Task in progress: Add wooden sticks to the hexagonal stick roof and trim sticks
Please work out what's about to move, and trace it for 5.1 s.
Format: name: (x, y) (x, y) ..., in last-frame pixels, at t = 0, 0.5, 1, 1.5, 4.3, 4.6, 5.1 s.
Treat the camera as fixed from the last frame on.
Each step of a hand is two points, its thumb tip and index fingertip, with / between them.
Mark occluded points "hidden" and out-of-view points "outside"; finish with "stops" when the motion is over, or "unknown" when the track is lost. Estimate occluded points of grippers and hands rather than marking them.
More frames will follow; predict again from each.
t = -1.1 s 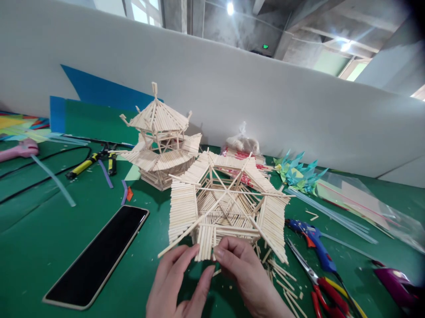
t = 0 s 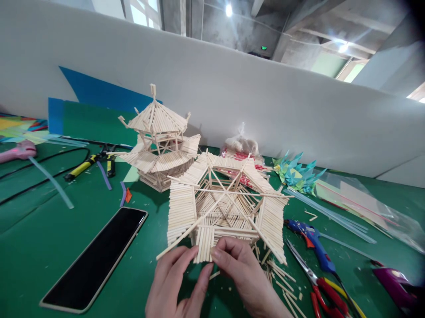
left hand: (200, 267)/(196, 250) (201, 265)/(197, 249) (201, 265)/(196, 249) (199, 266)/(196, 251) (201, 265)/(205, 253) (198, 268)/(201, 254) (197, 268)/(205, 255)
right hand: (212, 251)/(219, 266) (214, 251)/(218, 264) (212, 252)/(216, 261) (212, 252)/(216, 261) (215, 247)/(212, 263) (215, 254)/(213, 257) (208, 260)/(211, 252)

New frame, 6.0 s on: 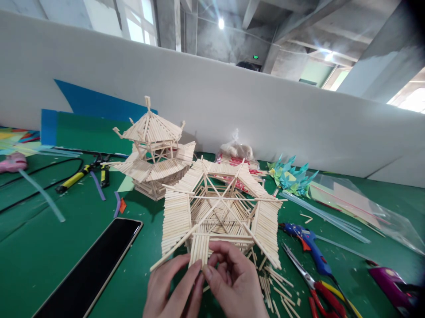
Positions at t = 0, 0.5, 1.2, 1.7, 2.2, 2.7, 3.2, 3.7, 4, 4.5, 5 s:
short wooden stick: hidden hidden hidden hidden hidden (278, 277) (287, 294) (234, 310) (228, 305) (221, 270) (212, 254)
left hand: (193, 277)/(201, 264) (185, 289)/(188, 274) (186, 311)/(193, 294) (187, 313)/(195, 297) (189, 315)/(195, 300) (187, 317)/(195, 303) unknown
right hand: (204, 266)/(206, 248) (241, 279)/(237, 269) outside/(273, 308) (292, 288)/(290, 275) (300, 290)/(293, 276) (289, 286)/(279, 277) (285, 289)/(285, 294) outside (232, 310)/outside (223, 271)/(224, 287) (215, 255)/(218, 270)

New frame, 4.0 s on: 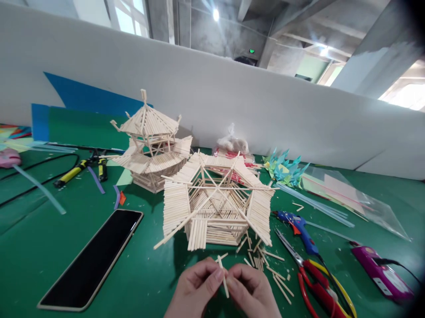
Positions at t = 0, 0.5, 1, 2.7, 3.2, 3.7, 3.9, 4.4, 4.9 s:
short wooden stick: (223, 276) (217, 248) (209, 236) (207, 236) (224, 261) (227, 284) (225, 288) (224, 287) (243, 296)
red and yellow scissors: (299, 261) (299, 261) (299, 261) (299, 261) (299, 261) (300, 260) (301, 260) (300, 258) (335, 271)
right hand: (227, 280)/(225, 293) (219, 248)/(220, 263) (212, 235)/(214, 249) (207, 236)/(208, 250) (227, 271)/(222, 280) (324, 281)/(318, 269) (323, 286)/(320, 270) (320, 288)/(317, 273) (306, 294)/(307, 277)

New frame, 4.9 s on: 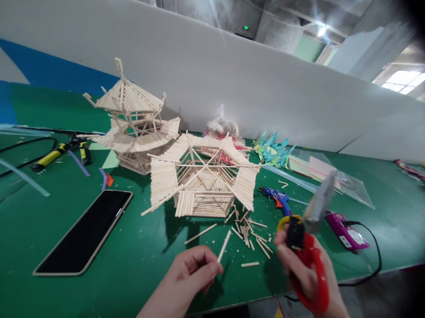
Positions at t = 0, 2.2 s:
short wooden stick: (223, 249) (201, 241)
red and yellow scissors: (305, 229) (227, 257)
left hand: (222, 262)/(221, 277) (202, 249)/(209, 256)
right hand: (277, 245)/(280, 233) (230, 306)/(224, 269)

